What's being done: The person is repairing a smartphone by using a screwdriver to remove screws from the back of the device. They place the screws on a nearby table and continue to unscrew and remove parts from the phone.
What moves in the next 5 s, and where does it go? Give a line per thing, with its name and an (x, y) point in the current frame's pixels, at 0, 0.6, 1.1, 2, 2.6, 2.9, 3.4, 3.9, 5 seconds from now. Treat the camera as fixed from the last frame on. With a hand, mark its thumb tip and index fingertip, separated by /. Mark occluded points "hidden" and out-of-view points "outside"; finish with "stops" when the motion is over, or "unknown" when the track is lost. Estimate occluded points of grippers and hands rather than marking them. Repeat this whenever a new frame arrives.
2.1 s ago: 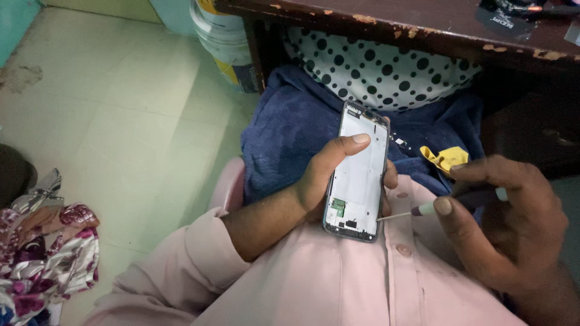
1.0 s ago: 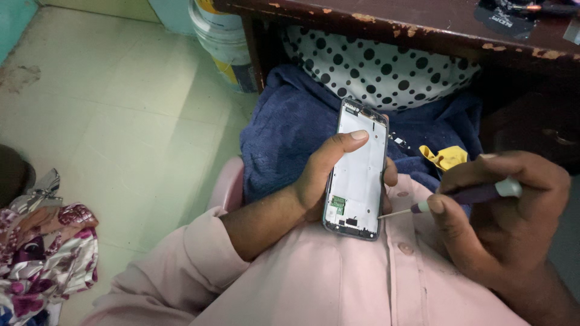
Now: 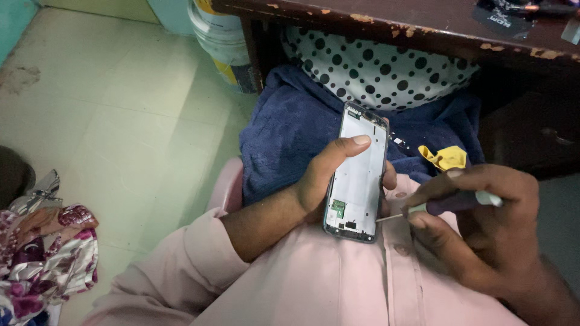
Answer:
opened smartphone body: (356, 173) (357, 173) (356, 173) (345, 168) (338, 168) (340, 166) (341, 167) (350, 173) (348, 174)
purple and white screwdriver: (446, 205) (443, 205) (440, 214) outside outside outside (427, 6) (423, 155) (477, 139)
left hand: (362, 138)/(391, 176) (362, 138)/(390, 176) (361, 138)/(391, 172) (340, 121)/(380, 149) (314, 104)/(375, 129) (314, 102)/(376, 128) (317, 103)/(377, 139) (333, 106)/(396, 140) (335, 110)/(398, 130)
right hand: (421, 221)/(459, 176) (421, 220)/(453, 176) (409, 221)/(449, 184) outside outside outside (424, 19)/(414, 24) (407, 152)/(404, 142) (463, 128)/(441, 134)

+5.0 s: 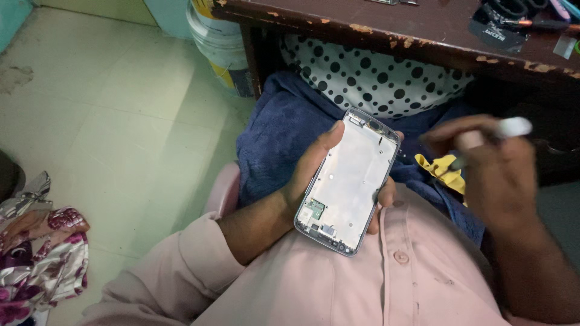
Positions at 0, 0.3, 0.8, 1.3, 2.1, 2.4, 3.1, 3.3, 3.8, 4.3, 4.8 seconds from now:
purple and white screwdriver: (476, 149) (507, 131) (475, 134) (473, 134) (467, 134) (470, 133) (471, 135) (472, 134) (472, 137) (460, 167) (459, 167)
left hand: (335, 118)/(398, 140) (337, 116)/(399, 140) (339, 119)/(400, 142) (340, 119)/(400, 142) (343, 120)/(399, 144) (344, 119)/(400, 143) (342, 120)/(398, 144) (341, 121)/(399, 143) (343, 121)/(399, 146) (344, 126)/(394, 151) (341, 126)/(392, 151)
right hand: (462, 139)/(440, 144) (487, 132)/(520, 111) (448, 141)/(535, 95) (445, 141)/(530, 99) (441, 142)/(518, 97) (445, 141)/(521, 100) (448, 142)/(526, 105) (448, 142)/(525, 105) (448, 144)/(533, 106) (487, 154)/(479, 132) (479, 163)/(471, 137)

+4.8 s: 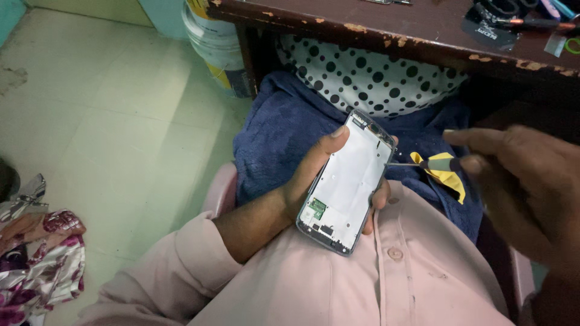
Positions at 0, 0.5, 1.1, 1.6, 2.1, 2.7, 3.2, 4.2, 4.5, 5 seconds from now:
purple and white screwdriver: (455, 165) (455, 158) (454, 165) (451, 162) (451, 163) (450, 160) (448, 162) outside hidden hidden
left hand: (340, 125)/(390, 150) (342, 128)/(391, 151) (345, 135)/(387, 171) (346, 137)/(387, 171) (344, 136)/(386, 171) (346, 134)/(387, 170) (345, 139)/(390, 171) (335, 129)/(381, 148) (337, 130)/(375, 162) (334, 131)/(376, 164)
right hand: (474, 161)/(466, 136) (486, 148)/(472, 111) (477, 156)/(458, 126) (468, 152)/(450, 126) (472, 153)/(460, 123) (467, 155)/(451, 124) (461, 155)/(444, 124) outside outside outside

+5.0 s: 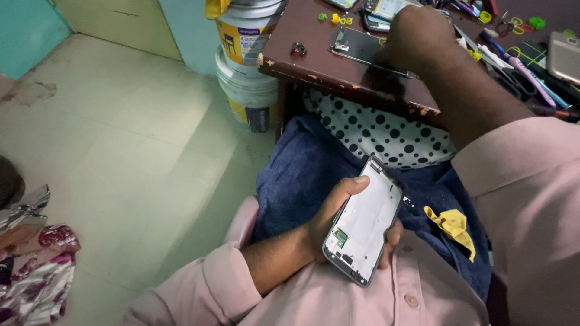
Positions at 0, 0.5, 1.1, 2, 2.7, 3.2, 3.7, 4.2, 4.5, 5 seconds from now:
opened smartphone body: (363, 221) (364, 221) (363, 219) (372, 224) (372, 225) (373, 229) stops
purple and white screwdriver: hidden hidden (412, 79) (461, 256) (458, 251) (449, 263) hidden hidden hidden hidden
left hand: (361, 177)/(397, 211) (361, 177)/(401, 208) (362, 175)/(397, 212) (369, 176)/(414, 201) (368, 177)/(414, 200) (370, 181)/(409, 211) (369, 183)/(408, 208) (369, 181)/(410, 208) (371, 183)/(412, 212) (370, 186)/(410, 213)
right hand: (381, 54)/(403, 41) (382, 36)/(402, 43) (389, 86)/(398, 82) (436, 256)/(434, 248) (435, 258)/(433, 242) (414, 256)/(409, 242) (413, 261)/(410, 239) (406, 264)/(404, 241) (411, 265)/(403, 238) (408, 258)/(407, 241)

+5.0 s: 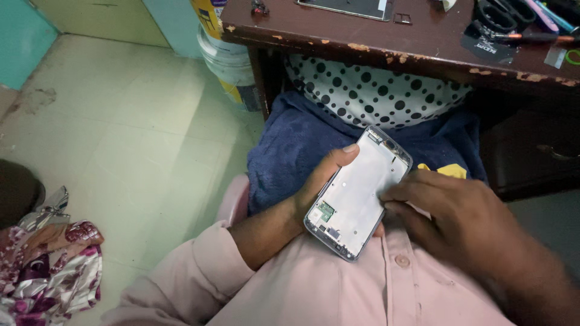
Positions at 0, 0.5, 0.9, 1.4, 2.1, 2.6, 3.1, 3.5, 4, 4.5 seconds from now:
purple and white screwdriver: hidden hidden hidden hidden hidden hidden (497, 196) (477, 199) (463, 202) (446, 210)
left hand: (349, 148)/(395, 171) (349, 147)/(395, 171) (348, 145)/(394, 170) (350, 145)/(396, 166) (348, 146)/(391, 170) (348, 145)/(393, 169) (349, 146)/(398, 165) (344, 144)/(395, 158) (348, 141)/(400, 160) (349, 143)/(391, 166)
right hand: (392, 216)/(390, 199) (392, 217)/(392, 194) (400, 222)/(388, 195) (404, 227)/(386, 203) (404, 224)/(391, 203) (402, 219)/(394, 199) (529, 167)/(503, 178) (459, 186)/(501, 180) (455, 193)/(503, 185) (444, 217)/(456, 198)

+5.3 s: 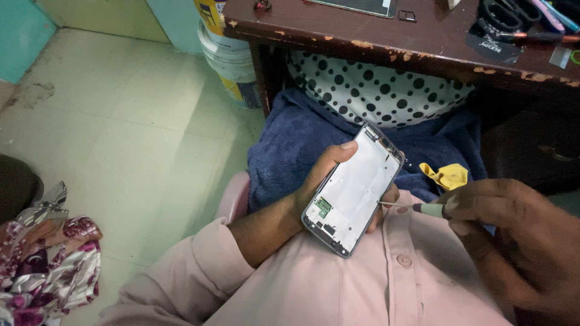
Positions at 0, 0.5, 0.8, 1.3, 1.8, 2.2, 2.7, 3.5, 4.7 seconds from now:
purple and white screwdriver: (447, 211) (447, 210) (434, 212) (448, 208) (443, 210) (442, 208) (438, 208) (442, 207) hidden
left hand: (353, 141)/(399, 161) (352, 141)/(402, 159) (352, 140)/(398, 166) (355, 146)/(397, 172) stops
right hand: (466, 231)/(458, 209) (469, 225)/(460, 209) (452, 235)/(444, 206) (464, 209)/(443, 161) (445, 219)/(429, 176) (459, 217)/(435, 167) (445, 215)/(433, 170) (458, 215)/(438, 168) (518, 145)/(541, 101)

